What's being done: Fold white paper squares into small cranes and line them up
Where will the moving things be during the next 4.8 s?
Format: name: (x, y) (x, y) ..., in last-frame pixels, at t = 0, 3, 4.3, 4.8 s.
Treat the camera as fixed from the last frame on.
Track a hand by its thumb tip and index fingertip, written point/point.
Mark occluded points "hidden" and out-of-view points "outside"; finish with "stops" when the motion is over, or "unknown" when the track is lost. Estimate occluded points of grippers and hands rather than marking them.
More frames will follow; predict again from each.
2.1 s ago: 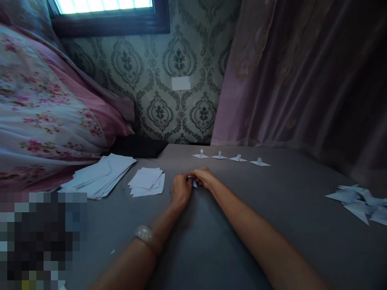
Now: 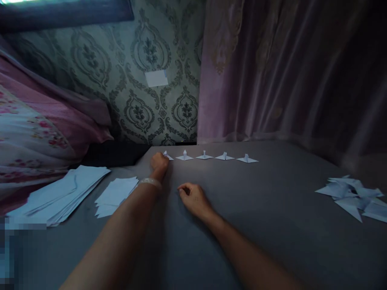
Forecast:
white paper square: hidden hidden (112, 188) (164, 206)
right hand: (181, 190)/(177, 189) outside (172, 271)/(167, 276) (196, 213)/(191, 217)

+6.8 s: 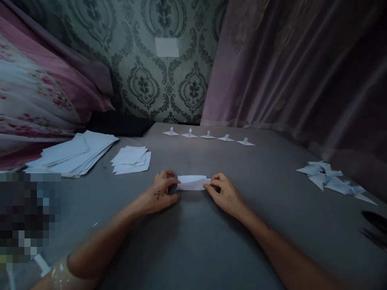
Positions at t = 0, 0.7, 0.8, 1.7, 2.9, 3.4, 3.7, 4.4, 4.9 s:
white paper square: (193, 183) (192, 182) (193, 182) (191, 183) (199, 177) (197, 183) (197, 181) stops
left hand: (178, 194)/(182, 187) (182, 183)/(178, 188) (181, 182)/(181, 179) (171, 195)/(175, 199) (198, 178)/(200, 175) (184, 185)/(192, 179) (191, 185)/(191, 188) (190, 182)/(188, 187) (191, 191)/(198, 185)
right hand: (206, 185)/(206, 191) (205, 182)/(211, 189) (206, 182)/(210, 186) (210, 192)/(204, 191) (214, 186)/(203, 177) (207, 191)/(201, 192) (204, 184)/(203, 188) (201, 180)/(205, 187) (200, 183)/(193, 183)

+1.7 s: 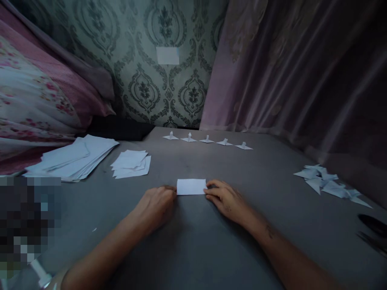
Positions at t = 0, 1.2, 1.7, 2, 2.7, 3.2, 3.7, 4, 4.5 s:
white paper square: (191, 187) (199, 181) (197, 187) (197, 185) (195, 185) (195, 184) (196, 185) (196, 185) (198, 188)
left hand: (171, 200)/(175, 204) (198, 182)/(200, 179) (184, 189)/(192, 183) (191, 189)/(190, 192) (190, 186)/(188, 191) (191, 195)/(198, 189) (197, 192)/(196, 183) (190, 186)/(189, 179) (192, 185)/(193, 181)
right hand: (210, 196)/(203, 195) (213, 190)/(203, 181) (207, 195)/(201, 196) (204, 188)/(202, 193) (201, 184)/(204, 191) (200, 188)/(193, 187) (203, 189)/(195, 180) (203, 186)/(199, 176) (204, 187)/(204, 171)

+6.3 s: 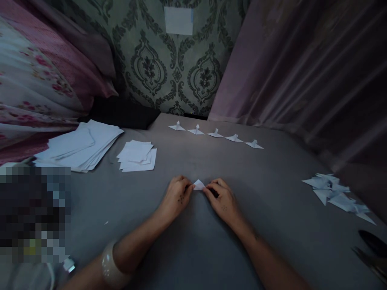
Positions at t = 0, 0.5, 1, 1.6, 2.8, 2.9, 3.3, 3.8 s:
white paper square: (198, 185) (199, 185) (198, 185) (200, 186) (208, 188) (209, 189) (204, 189) (204, 194)
left hand: (193, 185)/(193, 190) (193, 184)/(191, 188) (191, 185)/(189, 187) (187, 196)/(193, 198) (197, 191)/(204, 190) (199, 193)/(206, 190) (204, 189)/(202, 182) (204, 190)/(204, 182)
right hand: (206, 188)/(203, 190) (205, 185)/(206, 190) (205, 185)/(207, 189) (208, 197)/(198, 189) stops

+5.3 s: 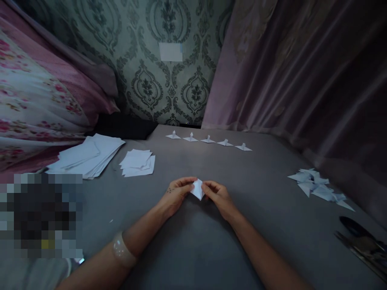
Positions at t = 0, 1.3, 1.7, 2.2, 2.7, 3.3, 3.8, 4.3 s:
white paper square: (198, 188) (197, 188) (197, 188) (197, 187) (196, 184) (203, 182) (198, 187) (196, 181)
left hand: (197, 186)/(197, 180) (195, 186)/(196, 179) (194, 185)/(195, 179) (194, 184)/(196, 178) (193, 181)/(193, 175) (204, 190)/(205, 181) (191, 177)/(191, 180) (189, 180)/(188, 170)
right hand: (202, 185)/(199, 186) (201, 188)/(198, 185) (200, 191)/(199, 184) (201, 194)/(199, 184) (200, 189)/(200, 190) (203, 184)/(202, 184) (210, 180)/(209, 184) (213, 182)/(207, 173)

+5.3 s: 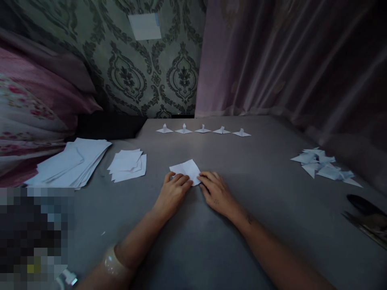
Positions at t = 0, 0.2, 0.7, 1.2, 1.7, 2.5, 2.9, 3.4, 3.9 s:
left hand: (187, 185)/(193, 183) (187, 187)/(192, 186) (190, 183)/(189, 185) (187, 181)/(186, 182) (187, 183)/(185, 181) (184, 177)/(184, 164) (189, 185)/(193, 184) (190, 191)/(200, 183) (198, 191)/(200, 179)
right hand: (202, 185)/(195, 178) (202, 188)/(195, 183) (200, 183)/(198, 184) (201, 180)/(200, 182) (204, 189)/(192, 185) (203, 190)/(190, 184) (206, 191)/(192, 187) (216, 188)/(201, 186) (206, 178)/(201, 175)

